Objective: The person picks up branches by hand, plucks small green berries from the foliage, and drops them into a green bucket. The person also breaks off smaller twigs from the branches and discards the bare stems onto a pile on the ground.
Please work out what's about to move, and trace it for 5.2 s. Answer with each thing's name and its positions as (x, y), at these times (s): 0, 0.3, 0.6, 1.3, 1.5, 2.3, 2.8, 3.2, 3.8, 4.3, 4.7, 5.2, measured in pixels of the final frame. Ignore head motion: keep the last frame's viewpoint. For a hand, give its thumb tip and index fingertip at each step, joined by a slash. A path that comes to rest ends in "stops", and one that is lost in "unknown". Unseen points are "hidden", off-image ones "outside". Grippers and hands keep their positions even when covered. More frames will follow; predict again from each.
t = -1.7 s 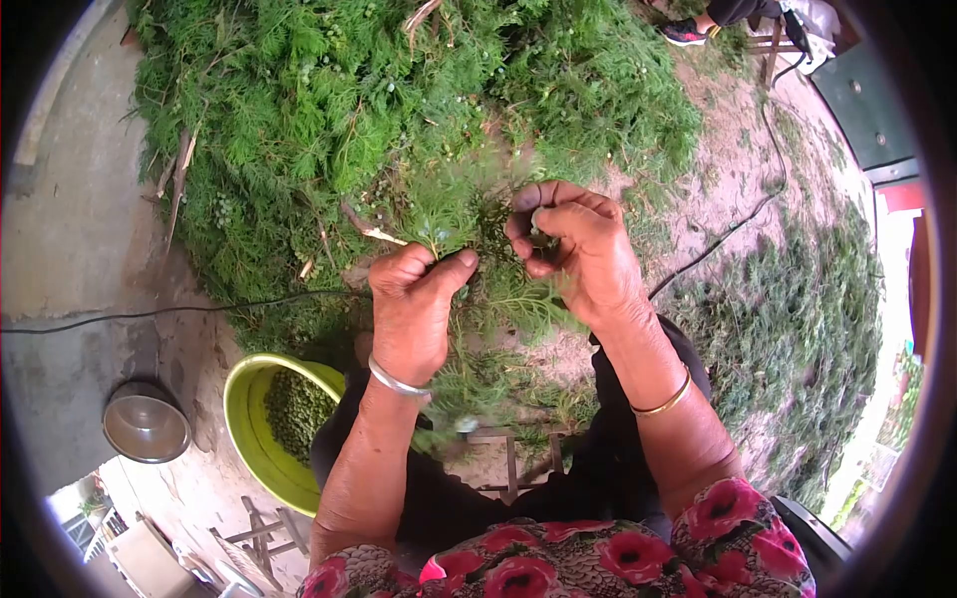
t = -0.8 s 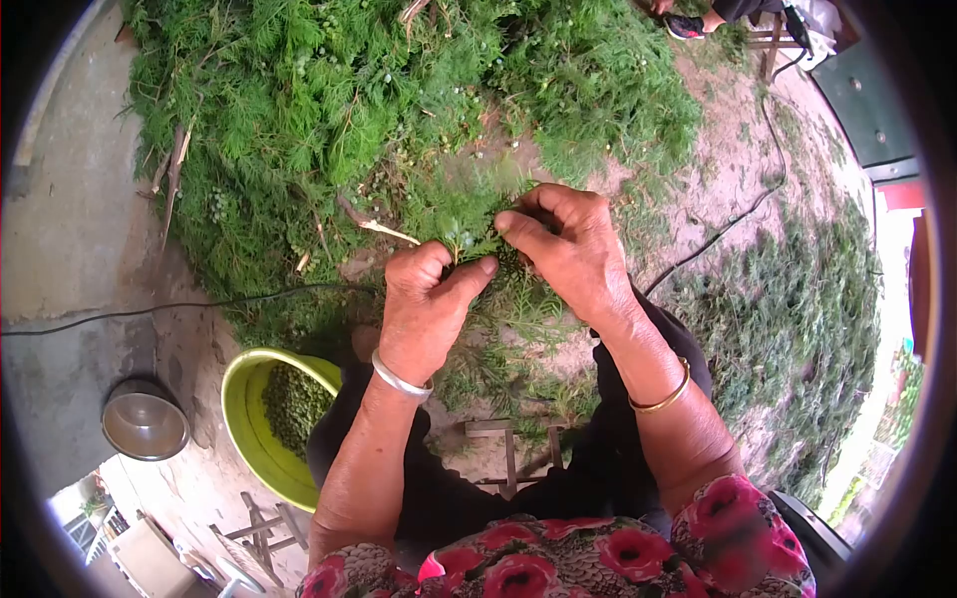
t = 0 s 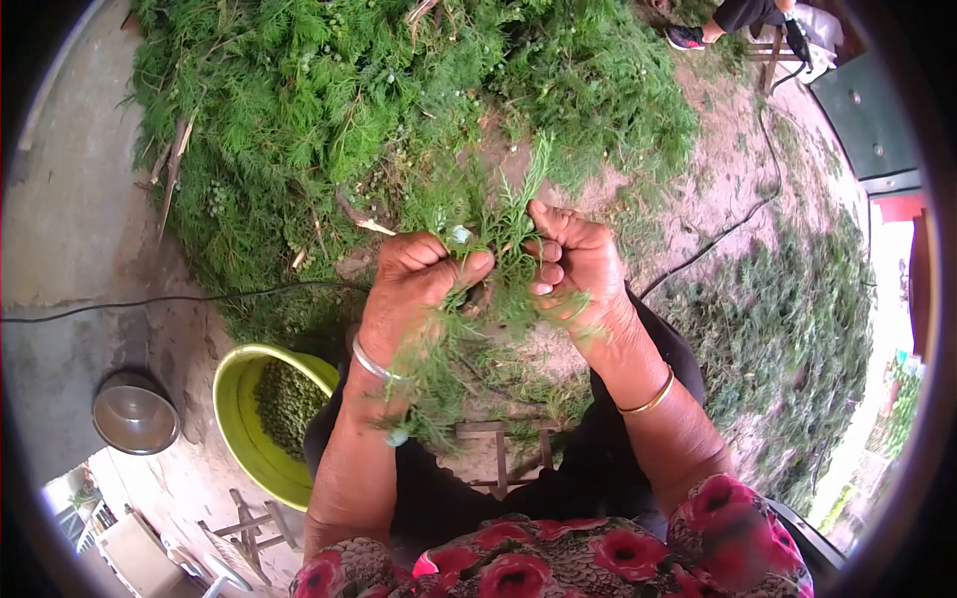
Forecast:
green cypress branch with berries: (476, 269) (428, 272) (451, 242) (484, 257) (490, 264) (475, 289) (445, 278) (475, 249) (468, 259) (473, 261) (486, 255) (399, 241)
left hand: (485, 257)/(464, 280) (422, 238)/(413, 261) (450, 234)/(426, 274) (482, 268)/(465, 281) (487, 271)/(474, 281) (466, 276)/(460, 280) (436, 245)/(440, 255) (476, 267)/(456, 275) (476, 277)/(456, 294) (470, 271)/(448, 288) (477, 273)/(471, 272) (388, 232)/(391, 241)
right hand: (542, 200)/(536, 219) (595, 176)/(582, 192) (539, 201)/(531, 228) (506, 251)/(514, 247) (536, 212)/(537, 211) (500, 258)/(497, 251) (475, 278)/(488, 267) (485, 246)/(497, 235) (535, 200)/(531, 203) (489, 236)/(483, 230) (499, 234)/(507, 231) (548, 191)/(546, 213)

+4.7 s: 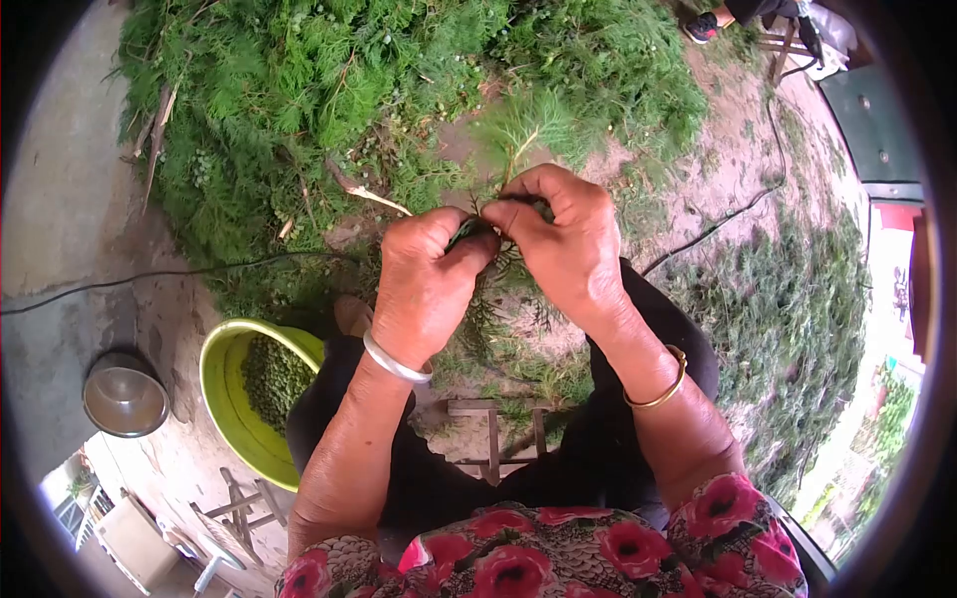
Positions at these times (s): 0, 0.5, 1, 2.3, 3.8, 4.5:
green cypress branch with berries: (490, 224) (392, 206) (409, 215) (328, 226) hidden hidden
left hand: (479, 245)/(473, 244) (379, 195)/(382, 206) (392, 197)/(404, 194) (328, 211)/(323, 209) (442, 268)/(443, 267) (460, 219)/(460, 219)
right hand: (507, 201)/(515, 199) (564, 155)/(561, 180) (529, 184)/(529, 200) (439, 271)/(437, 278) (550, 313)/(528, 284) (546, 319)/(530, 283)

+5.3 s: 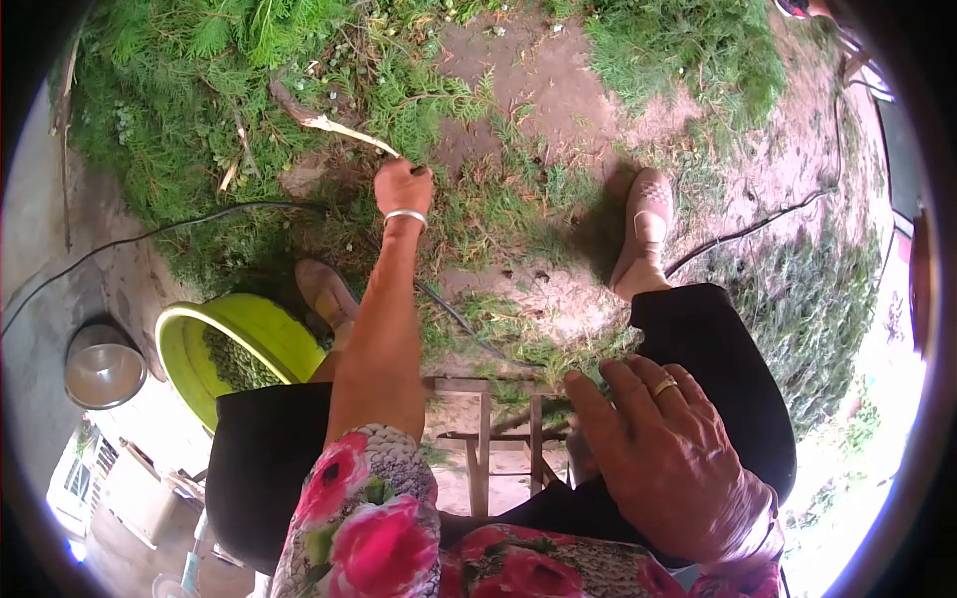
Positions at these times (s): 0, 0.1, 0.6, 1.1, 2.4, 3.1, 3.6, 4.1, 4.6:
small green cypress sprig: (426, 102) (426, 102) (426, 102) (424, 100) (723, 495) (554, 572) (564, 562) (758, 508) (739, 550)
handful of small green berries: hidden hidden (486, 264) hidden (216, 568) hidden hidden (134, 538) hidden
left hand: (422, 173)/(411, 179) (421, 185)/(421, 187) (475, 246)/(476, 247) (419, 123)/(407, 124) (104, 515)/(126, 491) (371, 588)/(267, 596) (98, 504)/(147, 489) unknown
right hand: (602, 440)/(586, 382) (603, 441)/(586, 383) (620, 426)/(596, 377) (597, 454)/(587, 392) (754, 445)/(740, 493) (614, 476)/(635, 467) (642, 522)/(639, 514) (799, 446)/(799, 503) (823, 433)/(800, 491)

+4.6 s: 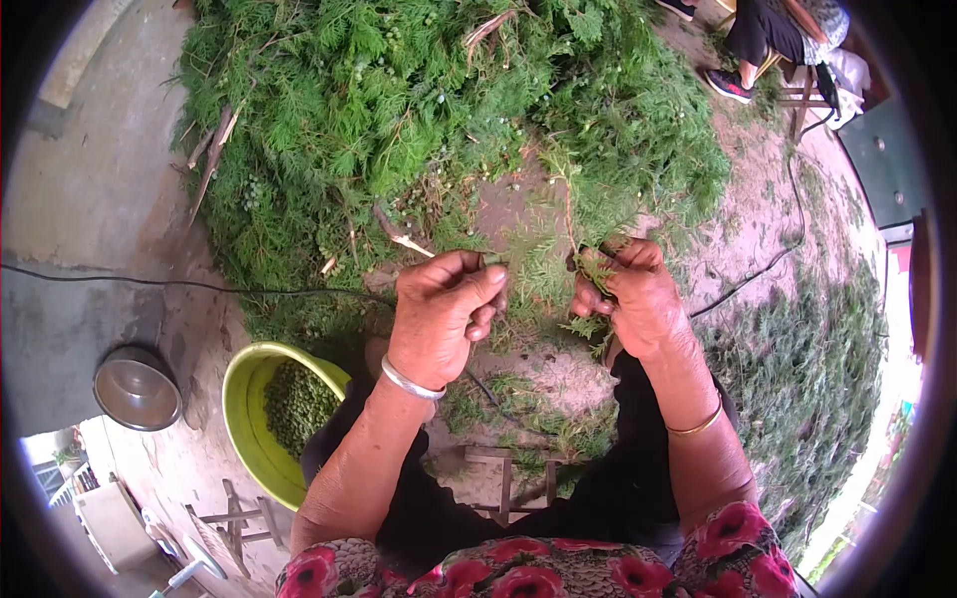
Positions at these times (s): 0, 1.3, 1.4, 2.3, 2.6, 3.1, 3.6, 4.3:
small green cypress sprig: (556, 262) (586, 273) (578, 281) (542, 299) (578, 268) (606, 242) (598, 249) hidden
handful of small green berries: hidden (467, 288) (476, 289) (471, 295) (441, 284) (237, 357) hidden hidden
left hand: (496, 270)/(494, 273) (453, 248)/(480, 248) (465, 248)/(494, 250) (479, 266)/(478, 264) (429, 262)/(452, 254) (226, 331)/(237, 335) (344, 361)/(312, 343) (440, 314)/(424, 310)
right hand: (588, 250)/(603, 275) (609, 255)/(616, 262) (603, 263)/(613, 267) (569, 287)/(583, 308) (597, 265)/(608, 272) (605, 234)/(601, 244) (598, 251)/(594, 241) (766, 413)/(777, 405)

